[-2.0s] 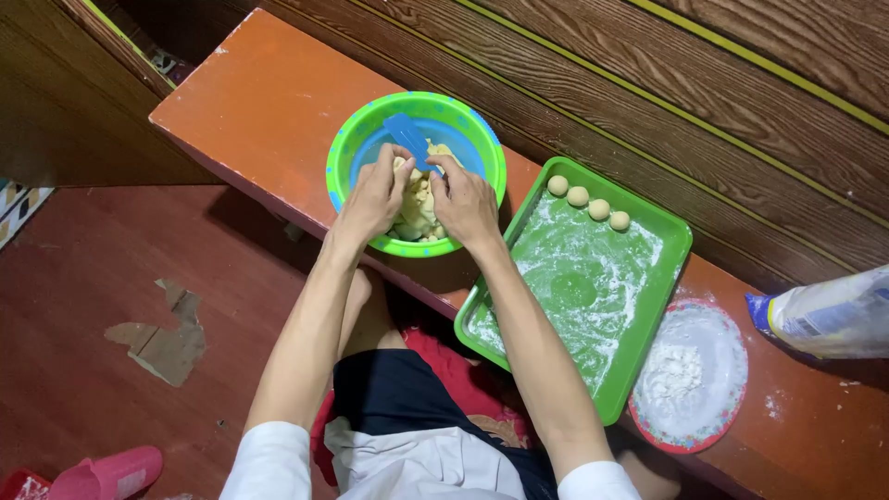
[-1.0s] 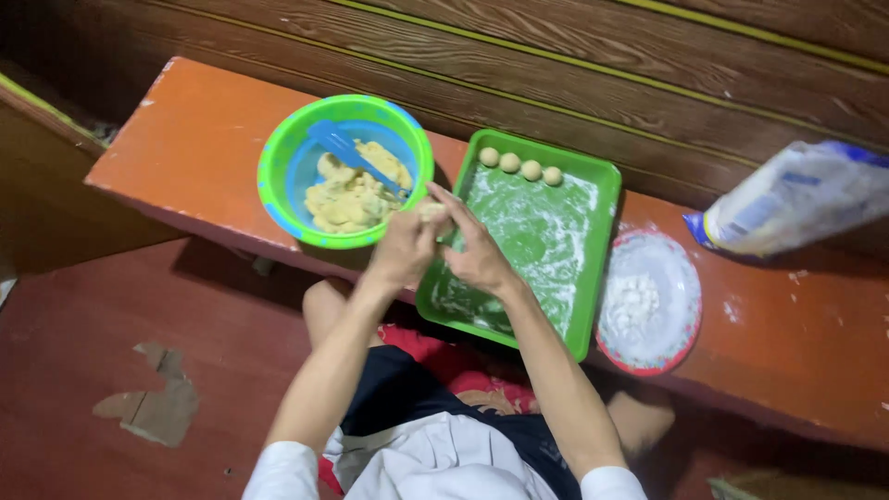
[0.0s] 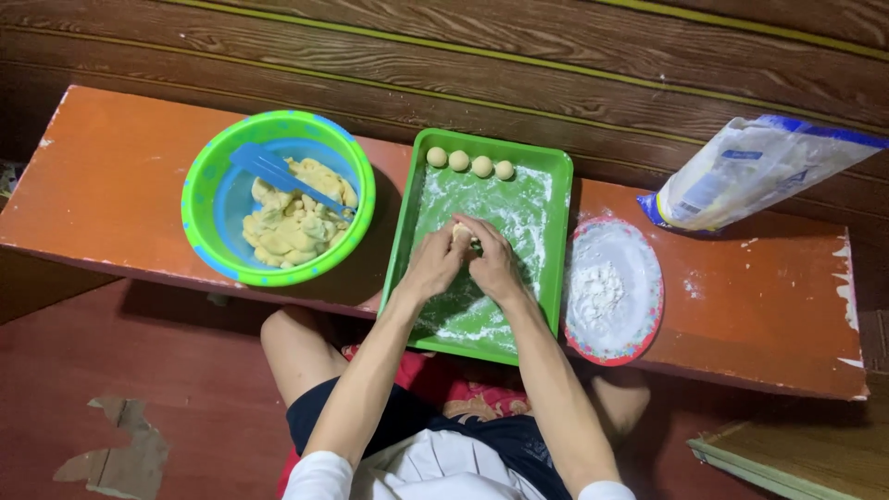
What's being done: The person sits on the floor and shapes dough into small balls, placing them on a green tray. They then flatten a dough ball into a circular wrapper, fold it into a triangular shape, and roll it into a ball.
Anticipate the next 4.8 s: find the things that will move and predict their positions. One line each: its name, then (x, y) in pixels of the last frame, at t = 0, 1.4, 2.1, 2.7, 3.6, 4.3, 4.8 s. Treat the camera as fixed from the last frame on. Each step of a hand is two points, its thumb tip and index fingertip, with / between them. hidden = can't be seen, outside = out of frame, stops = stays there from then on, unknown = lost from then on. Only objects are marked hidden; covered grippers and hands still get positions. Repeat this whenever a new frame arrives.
small piece of yellow dough: (463, 231) (491, 237) (449, 234) (443, 240) (444, 229) stops
left hand: (473, 230)/(468, 248) (486, 267)/(475, 215) (455, 234)/(460, 229) (468, 236)/(453, 258) (448, 232)/(456, 215) (457, 227)/(458, 214) (452, 222)/(456, 230)
right hand: (464, 247)/(455, 215) (490, 211)/(477, 237) (499, 211)/(465, 240) (484, 214)/(468, 211) stops

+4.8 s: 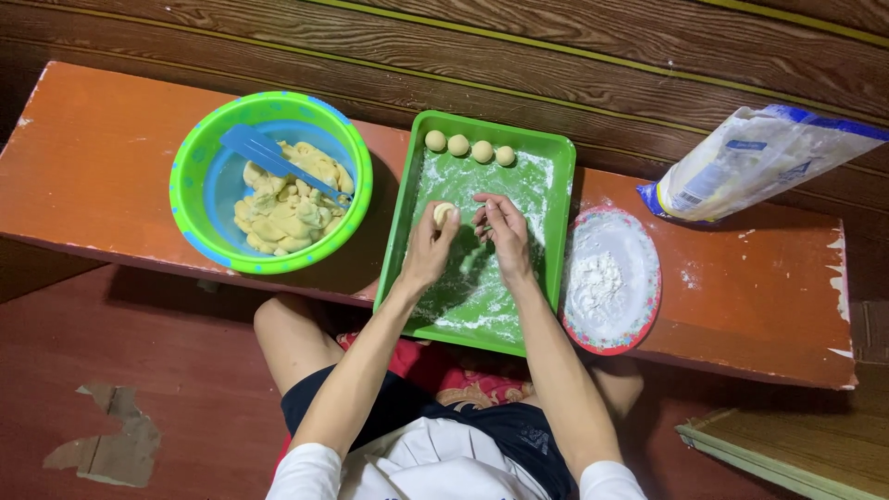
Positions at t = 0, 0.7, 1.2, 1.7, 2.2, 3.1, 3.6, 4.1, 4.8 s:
small piece of yellow dough: (443, 214) (457, 215) (459, 214) (470, 222) (472, 221) (511, 230) (498, 241) (489, 233) (464, 214)
left hand: (453, 209)/(457, 218) (455, 209)/(460, 218) (459, 214)/(454, 203) (457, 216)/(459, 208) (460, 219)/(464, 213) (280, 211)/(280, 203) (467, 233)/(467, 205) (502, 244)/(500, 215) (467, 212)/(479, 202)
right hand: (490, 202)/(476, 198) (458, 222)/(450, 203) (452, 239)/(455, 202) (458, 227)/(459, 208) (469, 221)/(461, 212) (515, 204)/(519, 196) (492, 222)/(504, 184) (557, 199)/(507, 171) (512, 200)/(481, 191)

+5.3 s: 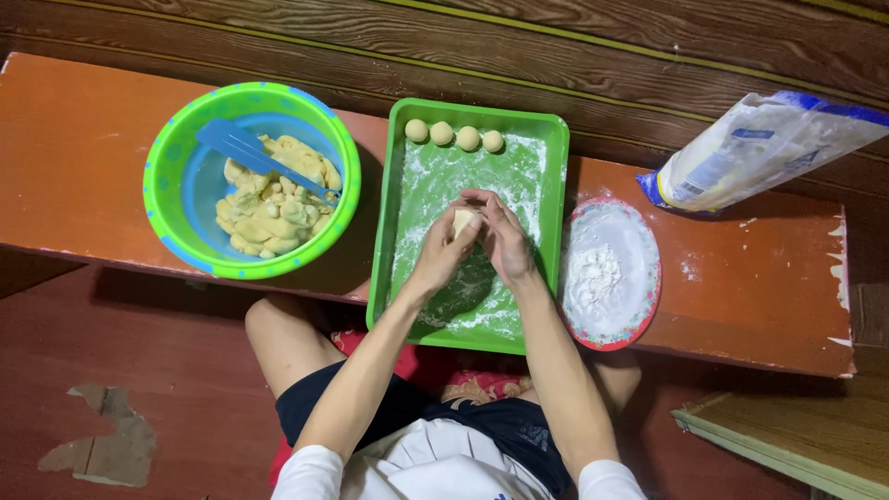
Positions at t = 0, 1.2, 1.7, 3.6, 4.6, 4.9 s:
small piece of yellow dough: (465, 221) (476, 262) hidden hidden hidden (487, 257)
left hand: (478, 219)/(484, 220) (457, 238)/(463, 196) (500, 283)/(490, 214) (411, 200)/(436, 152) (441, 225)/(450, 170) (497, 262)/(509, 238)
right hand: (492, 199)/(464, 193) (475, 244)/(469, 219) (492, 270)/(493, 207) (497, 245)/(486, 195) (445, 257)/(460, 199) (526, 216)/(516, 181)

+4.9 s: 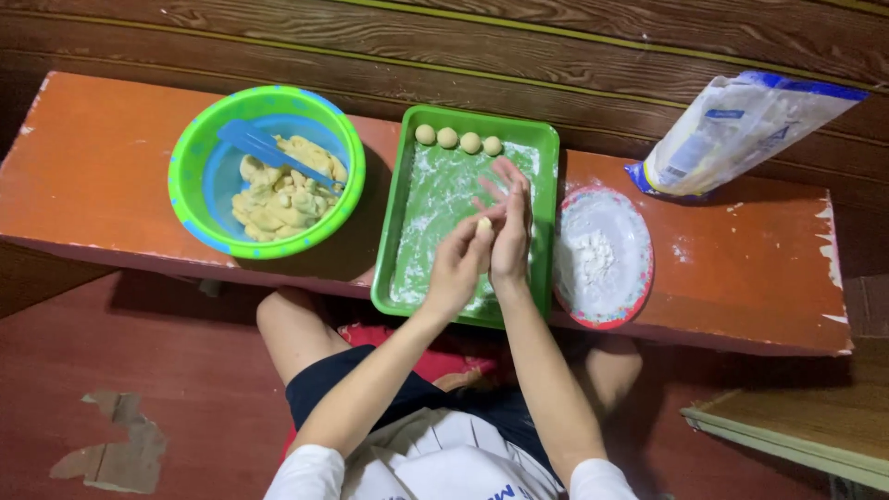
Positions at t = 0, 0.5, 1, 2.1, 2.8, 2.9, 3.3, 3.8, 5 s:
small piece of yellow dough: (483, 226) (486, 197) (502, 210) (490, 205) (492, 174) (490, 181) (487, 185) (484, 182) (473, 201)
left hand: (492, 227)/(503, 207) (494, 182)/(496, 160) (513, 196)/(513, 190) (501, 191)/(502, 175) (501, 165)/(495, 148) (501, 168)/(494, 150) (499, 164)/(491, 144) (496, 158)/(488, 139) (483, 172)/(475, 165)
right hand: (518, 186)/(508, 159) (488, 227)/(480, 223) (498, 210)/(487, 205) (488, 195)/(488, 186) (489, 199)/(497, 175) (490, 200)/(498, 178) (489, 204)/(500, 188) (484, 213)/(499, 201) (477, 237)/(481, 229)

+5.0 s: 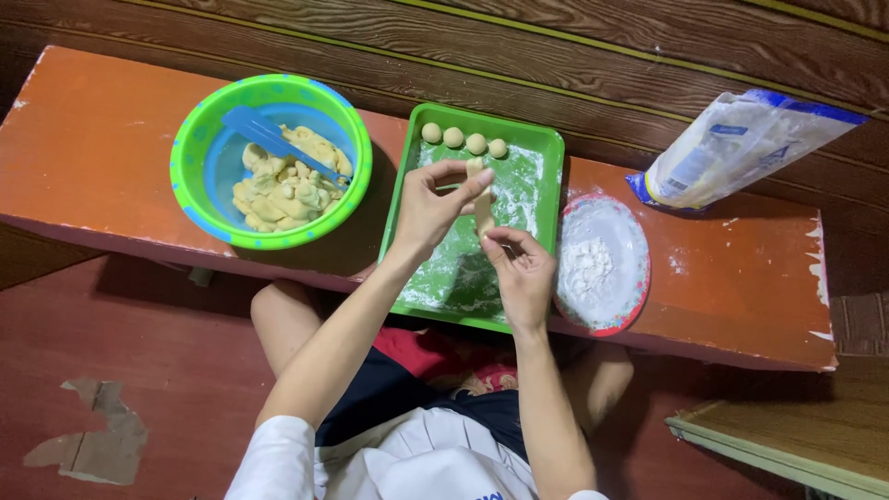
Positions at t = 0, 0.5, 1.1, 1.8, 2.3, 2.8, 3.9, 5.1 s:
small piece of yellow dough: (482, 203) (483, 210) (502, 208) (474, 209) (501, 232) (505, 220) (492, 216) hidden
left hand: (495, 175)/(486, 167) (484, 156)/(495, 164) (483, 159)/(519, 194) (483, 194)/(493, 196) (519, 250)/(526, 225) (500, 212)/(506, 250) (480, 209)/(487, 209) (493, 240)/(505, 186)
right hand: (484, 239)/(488, 232) (494, 258)/(494, 225) (510, 224)/(512, 209) (487, 235)/(497, 213) (506, 226)/(529, 190) (499, 219)/(487, 200) (491, 217)/(496, 205) (494, 249)/(492, 199)

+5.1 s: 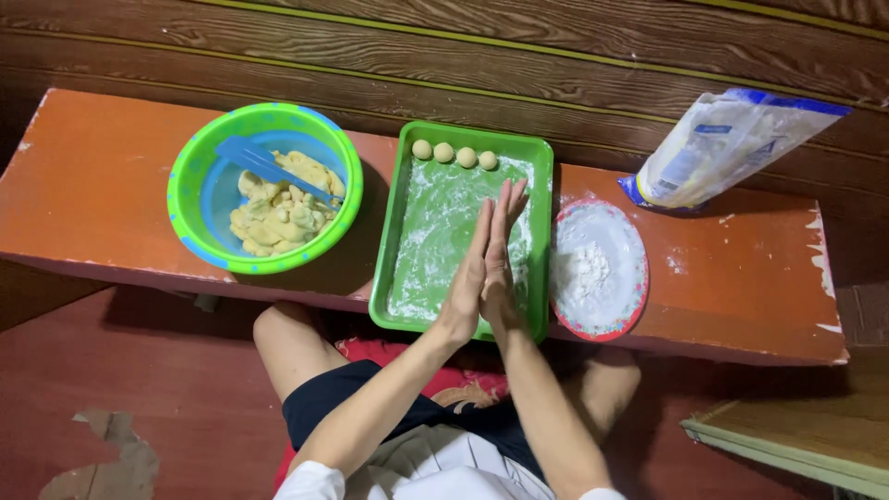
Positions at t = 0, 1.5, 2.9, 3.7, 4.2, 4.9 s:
left hand: (473, 250)/(484, 196) (408, 234)/(458, 192) (376, 254)/(433, 191) (370, 218)/(434, 184) (349, 309)/(361, 216) (384, 261)/(404, 197)
right hand: (477, 258)/(472, 209) (438, 280)/(456, 206) (418, 298)/(431, 190) (384, 265)/(395, 169) (363, 277)/(377, 182) (365, 315)/(364, 213)

